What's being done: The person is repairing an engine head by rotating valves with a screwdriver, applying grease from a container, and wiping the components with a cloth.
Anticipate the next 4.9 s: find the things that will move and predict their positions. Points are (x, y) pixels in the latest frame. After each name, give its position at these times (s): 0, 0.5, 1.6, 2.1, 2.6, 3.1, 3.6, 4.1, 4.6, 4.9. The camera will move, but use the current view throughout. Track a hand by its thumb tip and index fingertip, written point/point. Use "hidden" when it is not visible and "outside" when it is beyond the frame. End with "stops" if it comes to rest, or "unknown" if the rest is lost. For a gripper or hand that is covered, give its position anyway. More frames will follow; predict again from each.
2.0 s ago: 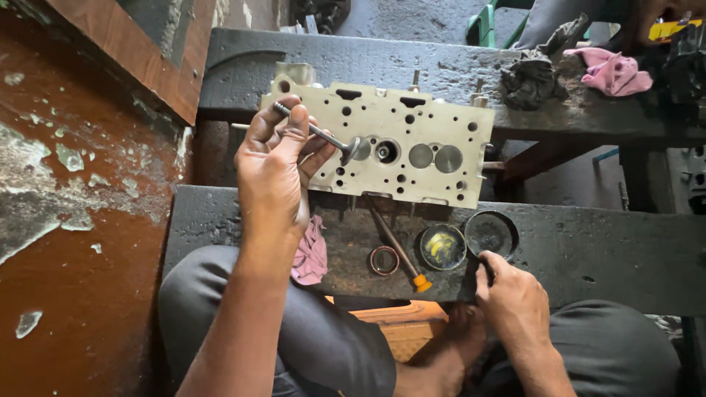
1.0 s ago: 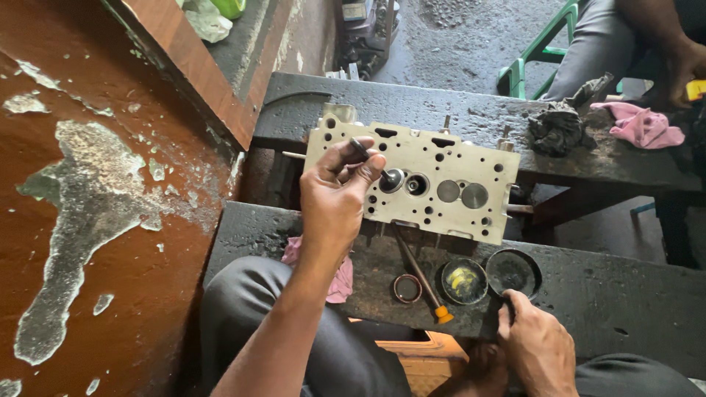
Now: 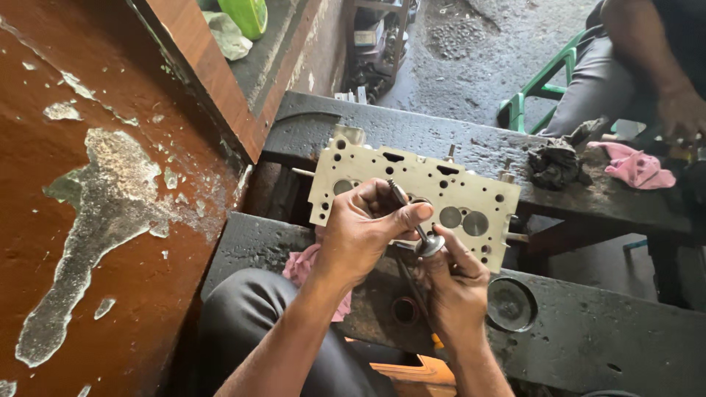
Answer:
steel engine valve: (419, 229) (419, 230) (421, 235) (422, 240) (422, 241) (421, 242) (421, 238) (424, 243) stops
left hand: (421, 208)/(412, 206) (410, 215)/(418, 201) (417, 223)/(422, 208) (426, 223)/(415, 215) (416, 233)/(424, 213) (425, 225)/(414, 214) (419, 222)/(418, 206) (423, 227)/(416, 213) (423, 231)/(429, 214) (433, 235)/(420, 218)
right hand: (431, 252)/(434, 230) (435, 257)/(439, 236) (436, 261)/(445, 243) (437, 263)/(446, 244) (436, 263)/(447, 245) (433, 265)/(442, 246) (438, 262)/(446, 244) (435, 262)/(433, 237) (439, 261)/(436, 239) (441, 263)/(443, 240)

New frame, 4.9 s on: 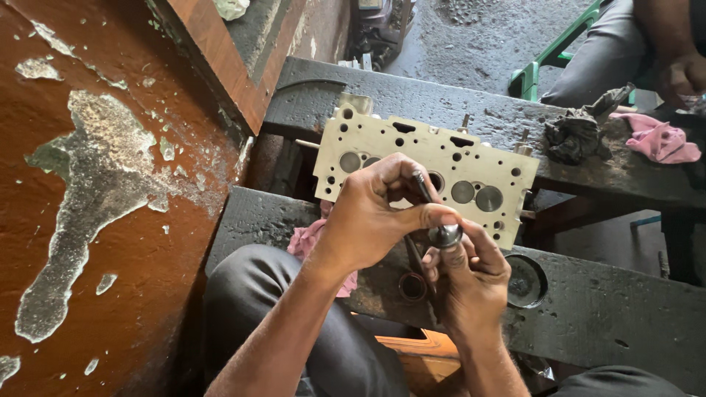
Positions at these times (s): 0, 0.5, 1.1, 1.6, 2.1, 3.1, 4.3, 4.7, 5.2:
steel engine valve: (438, 225) (399, 174) (396, 163) (445, 171) (464, 172) (436, 179) (430, 182) (434, 180) (428, 181)
lapping stick with orange suction tip: (419, 268) (419, 268) (419, 268) (419, 268) (419, 268) (419, 268) (428, 282) (433, 293) (497, 325)
left hand: (447, 213)/(432, 196) (397, 169)/(393, 152) (410, 171)/(397, 153) (414, 198)/(432, 183) (388, 137)/(382, 127) (348, 115)/(365, 130) (421, 197)/(430, 161) (427, 229)/(445, 187) (420, 182)/(408, 168)
right hand: (451, 244)/(453, 219) (337, 285)/(342, 244) (345, 270)/(346, 252) (458, 191)/(440, 173) (472, 175)/(500, 163) (430, 193)/(444, 178) (435, 318)/(444, 314) (433, 327)/(457, 297) (456, 310)/(470, 303)

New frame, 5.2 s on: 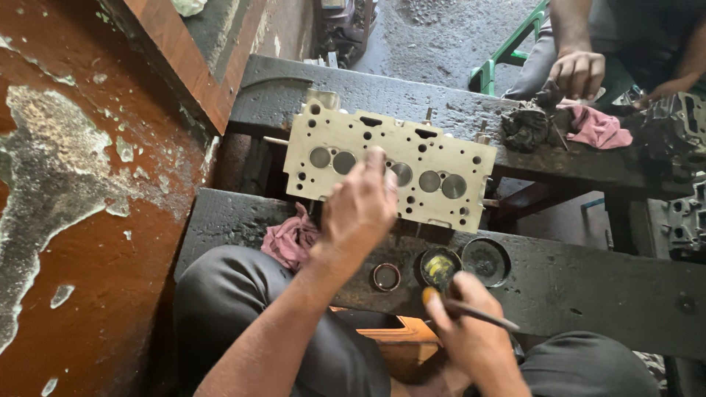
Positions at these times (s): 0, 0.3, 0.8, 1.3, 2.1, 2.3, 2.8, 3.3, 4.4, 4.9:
steel engine valve: (400, 174) (400, 174) hidden hidden hidden hidden hidden (420, 156) (390, 171) hidden
lapping stick with orange suction tip: (469, 311) (427, 198) (414, 169) (407, 166) (434, 158) (428, 165) (408, 164) (500, 162) (408, 276) (405, 268)
left hand: (390, 176)/(378, 163) (353, 146)/(342, 132) (339, 133)/(326, 119) (365, 132)/(354, 118) (410, 61)/(406, 9) (405, 49)/(412, 5) (430, 129)/(432, 96) (335, 124)/(343, 108) (387, 185)/(398, 185) unknown
right hand: (430, 299)/(443, 291) (410, 197)/(412, 184) (404, 179)/(406, 167) (391, 178)/(405, 150) (453, 151)/(427, 115) (442, 164)/(422, 131) (505, 66)/(521, 40) (517, 161)/(526, 157) (415, 307)/(437, 309) (431, 298)/(434, 302)

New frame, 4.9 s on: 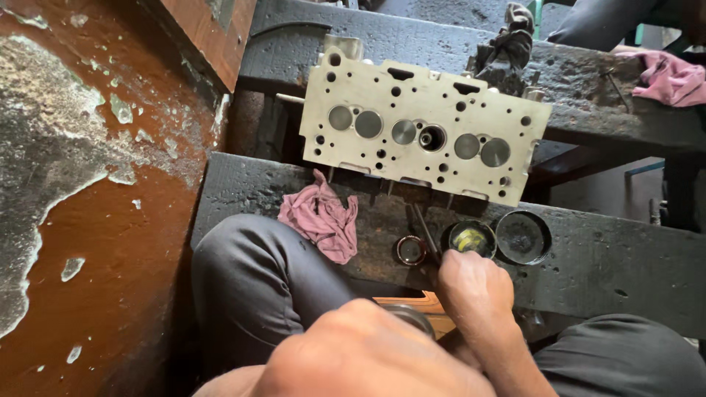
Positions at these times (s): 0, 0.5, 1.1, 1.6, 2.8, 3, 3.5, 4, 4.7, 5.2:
steel engine valve: hidden hidden (380, 146) (381, 122) (415, 129) (425, 151) (431, 160) (442, 169) (450, 173) (445, 169)
lapping stick with orange suction tip: (429, 241) (437, 248) (452, 260) stops
right hand: (451, 270)/(455, 274) (448, 268)/(453, 266) (464, 275)/(471, 261) (462, 275)/(467, 261) (449, 249)/(466, 185) (431, 249)/(480, 155) (417, 247)/(450, 180) (440, 233)/(482, 172) (437, 227)/(468, 174) (443, 229)/(457, 179)

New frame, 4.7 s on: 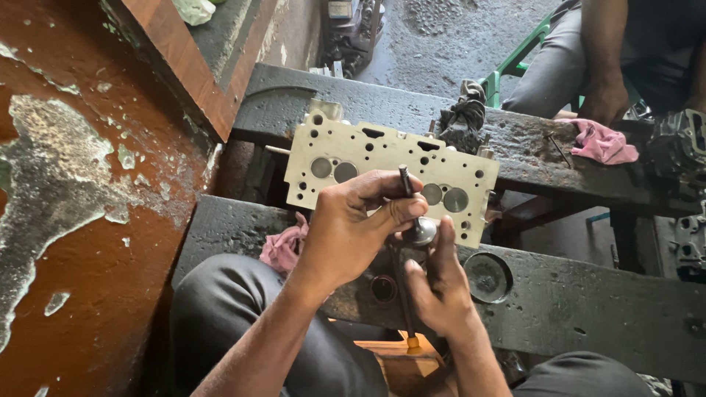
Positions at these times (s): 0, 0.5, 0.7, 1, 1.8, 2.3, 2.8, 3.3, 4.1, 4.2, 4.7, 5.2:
steel engine valve: (415, 218) (411, 216) (410, 219) (414, 222) (401, 219) (396, 221) (379, 200) (376, 196) (378, 197) (378, 198) (419, 223) (437, 232)
left hand: (418, 206)/(419, 189) (416, 203)/(414, 188) (420, 203)/(413, 192) (424, 207)/(418, 192) (418, 203)/(406, 196) (414, 200)/(399, 201) (394, 176)/(377, 183) (392, 173)/(376, 178) (395, 173)/(377, 180) (395, 174)/(378, 179) (422, 203)/(416, 201) (433, 216)/(434, 210)
right hand: (412, 266)/(437, 218) (417, 268)/(426, 223) (411, 267)/(437, 222) (416, 267)/(441, 214) (410, 271)/(419, 231) (410, 268)/(425, 226) (429, 310)/(405, 253) (411, 331)/(385, 280) (416, 331)/(386, 283) (415, 331)/(386, 281) (436, 304)/(465, 234) (441, 315)/(458, 241)

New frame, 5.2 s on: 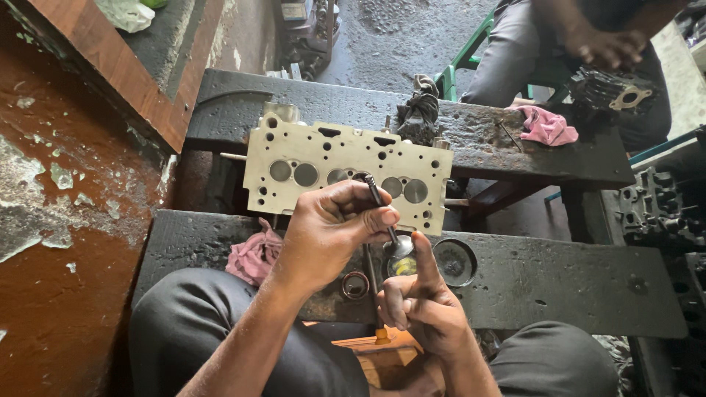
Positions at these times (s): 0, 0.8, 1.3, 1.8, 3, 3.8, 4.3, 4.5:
steel engine valve: (389, 227) (386, 226) (371, 214) (385, 184) (348, 182) (355, 184) stops
pink cloth: (255, 256) (255, 256) (255, 256) (255, 256) (255, 256) (314, 245) (320, 298) (333, 295)
left hand: (387, 212)/(389, 205) (385, 210)/(387, 204) (363, 204)/(372, 194) (373, 210)/(387, 197) (291, 190)/(267, 196) (340, 221)/(342, 210) (369, 208)/(362, 210) (381, 219)/(371, 245)
right hand: (407, 307)/(416, 233) (409, 305)/(410, 233) (407, 281)/(400, 235) (409, 205)/(436, 161) (367, 209)/(373, 174) (336, 290)/(343, 233) (345, 279)/(341, 259) (355, 292)/(352, 279)

